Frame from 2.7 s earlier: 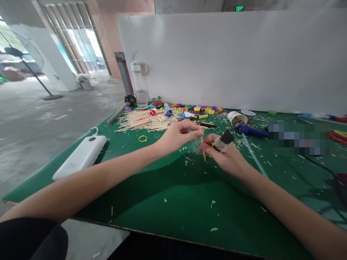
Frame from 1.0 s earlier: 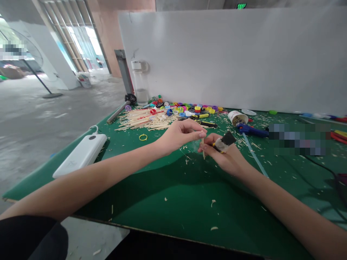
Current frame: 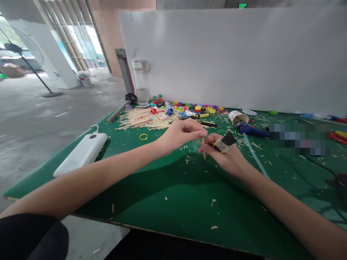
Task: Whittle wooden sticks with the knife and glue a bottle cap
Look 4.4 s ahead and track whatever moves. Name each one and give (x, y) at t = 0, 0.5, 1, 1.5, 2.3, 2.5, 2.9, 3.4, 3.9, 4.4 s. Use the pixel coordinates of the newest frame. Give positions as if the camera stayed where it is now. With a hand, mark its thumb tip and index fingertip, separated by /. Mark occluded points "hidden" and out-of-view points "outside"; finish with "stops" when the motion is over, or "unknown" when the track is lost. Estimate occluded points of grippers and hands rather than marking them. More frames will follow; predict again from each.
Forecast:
short wooden stick: (204, 147) (204, 148) (203, 148) (202, 148) (190, 141) stops
yellow and black utility knife: (221, 145) (221, 145) (220, 145) (220, 147) (209, 157) (209, 158) (207, 149) (206, 150) (203, 147) (206, 147)
left hand: (206, 135)/(205, 138) (207, 134)/(206, 137) (207, 134)/(207, 135) (207, 135)/(204, 140) (197, 131)/(194, 135) (197, 131)/(193, 135) stops
right hand: (201, 145)/(205, 149) (201, 145)/(204, 149) (200, 146)/(204, 149) (199, 149)/(205, 150) (205, 161)/(206, 152) (206, 161)/(205, 153) (203, 153)/(204, 151) (204, 154)/(205, 148) (204, 152)/(205, 150) (204, 150)/(205, 150)

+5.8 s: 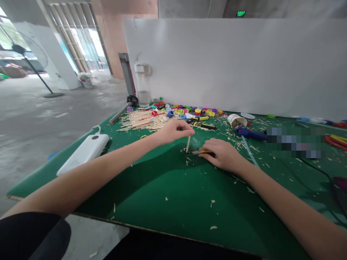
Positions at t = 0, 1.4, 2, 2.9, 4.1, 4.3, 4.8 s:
yellow and black utility knife: (204, 152) (201, 148) (202, 149) (203, 148) (201, 147) stops
right hand: (202, 154)/(203, 154) (199, 152)/(203, 151) (199, 151)/(202, 150) (198, 150)/(202, 149) (196, 149)/(202, 149) stops

